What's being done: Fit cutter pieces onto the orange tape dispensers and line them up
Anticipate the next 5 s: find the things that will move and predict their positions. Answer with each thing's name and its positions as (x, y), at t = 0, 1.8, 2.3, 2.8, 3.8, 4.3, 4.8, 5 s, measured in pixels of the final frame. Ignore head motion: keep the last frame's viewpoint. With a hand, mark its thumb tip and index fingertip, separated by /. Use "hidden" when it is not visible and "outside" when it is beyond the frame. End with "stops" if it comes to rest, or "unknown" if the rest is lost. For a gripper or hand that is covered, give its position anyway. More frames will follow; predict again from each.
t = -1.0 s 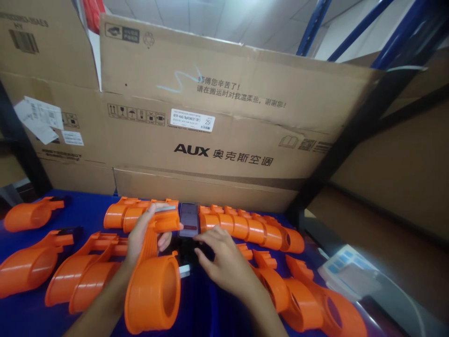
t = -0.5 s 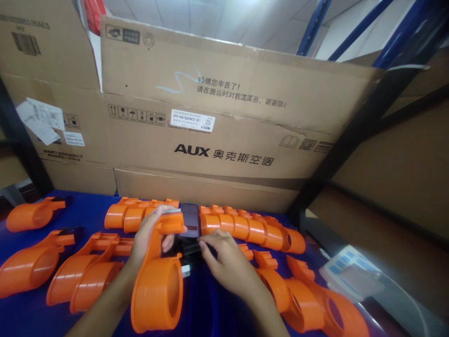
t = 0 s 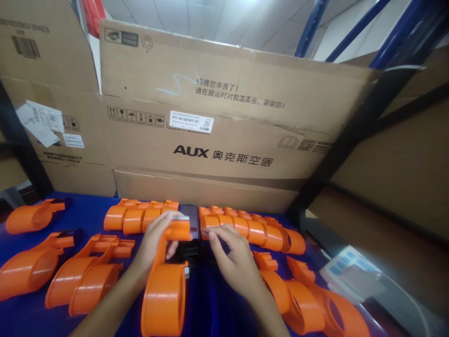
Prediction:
orange tape dispenser: (164, 285) (135, 252) (158, 256) (181, 261) (94, 214) stops
orange tape dispenser: (31, 268) (31, 268) (31, 268) (31, 268) (31, 268) (31, 268) (8, 245) (21, 226)
blue plastic cutter cover: (70, 235) (70, 235) (70, 235) (70, 235) hidden hidden hidden (79, 180)
left hand: (173, 210)/(185, 217) (140, 197)/(147, 210) unknown
right hand: (211, 232)/(203, 234) (199, 250)/(196, 257) (192, 264)/(184, 252) (186, 298)/(190, 238) (204, 243)/(197, 241) (209, 241)/(202, 242) (215, 238)/(209, 246) (215, 239)/(208, 243)

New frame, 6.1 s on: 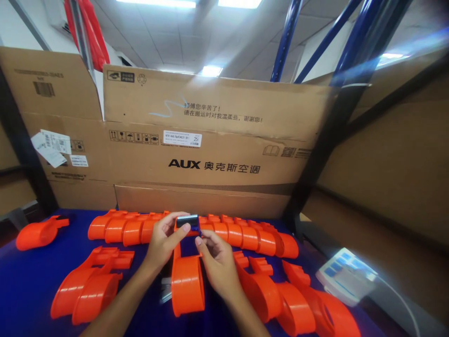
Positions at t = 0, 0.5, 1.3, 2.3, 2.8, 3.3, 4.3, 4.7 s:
orange tape dispenser: (187, 275) (184, 282) (183, 284) (168, 273) (123, 264) (146, 270) (180, 279) (177, 276)
blue plastic cutter cover: (192, 231) (193, 238) (192, 239) (177, 216) (146, 208) (162, 218) (190, 236) (185, 239)
left hand: (189, 224)/(189, 214) (189, 227)/(190, 212) (189, 228)/(189, 212) (171, 213)/(181, 208) (147, 212)/(157, 206) unknown
right hand: (196, 237)/(194, 237) (195, 241)/(188, 245) (197, 242)/(193, 255) (191, 241)/(192, 250) (162, 260)/(158, 253) (182, 229)/(179, 224) (197, 240)/(194, 225) (195, 240)/(191, 221)

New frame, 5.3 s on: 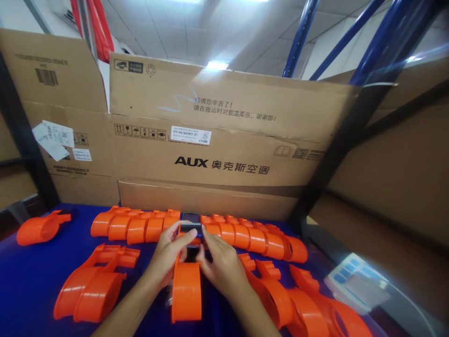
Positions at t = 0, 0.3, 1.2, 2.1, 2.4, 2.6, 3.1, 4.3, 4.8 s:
orange tape dispenser: (186, 284) (188, 286) (183, 295) (185, 297) (150, 283) (149, 280) hidden (165, 297) (147, 280)
black cutter piece: (191, 229) (191, 231) (194, 236) (199, 240) (204, 236) (192, 261) (183, 258) hidden hidden
silver metal blade strip: hidden hidden hidden hidden (163, 218) (159, 216) hidden (214, 232) (178, 292)
blue plastic cutter cover: (194, 242) (196, 242) (228, 242) hidden hidden hidden hidden hidden hidden
left hand: (196, 230)/(194, 227) (197, 231)/(195, 229) (195, 230)/(196, 229) (194, 230)/(197, 235) (156, 217)/(170, 235) (148, 214)/(164, 233) unknown
right hand: (204, 246)/(199, 225) (205, 246)/(198, 226) (230, 240)/(229, 245) (203, 246)/(197, 235) (210, 244)/(206, 238) (199, 266)/(196, 264) (195, 261)/(194, 266) (216, 231)/(214, 232) (182, 281)/(181, 290)

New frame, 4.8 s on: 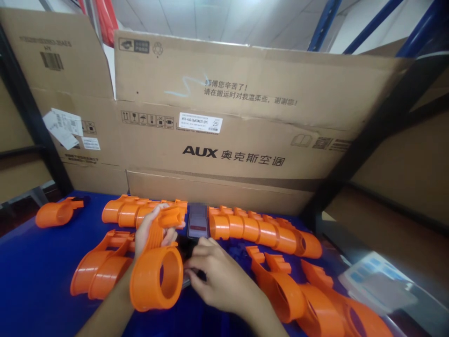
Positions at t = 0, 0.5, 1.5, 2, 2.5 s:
orange tape dispenser: (156, 268) (180, 272) (126, 275) (124, 285) (125, 284)
left hand: (159, 205)/(162, 225) (176, 208)/(182, 210) (126, 286)/(142, 250) (112, 305)/(139, 256) (77, 203)/(57, 200)
right hand: (191, 269)/(190, 278) (190, 297)/(186, 240) (220, 236)/(209, 229) (220, 236)/(210, 239) (230, 231)/(218, 238)

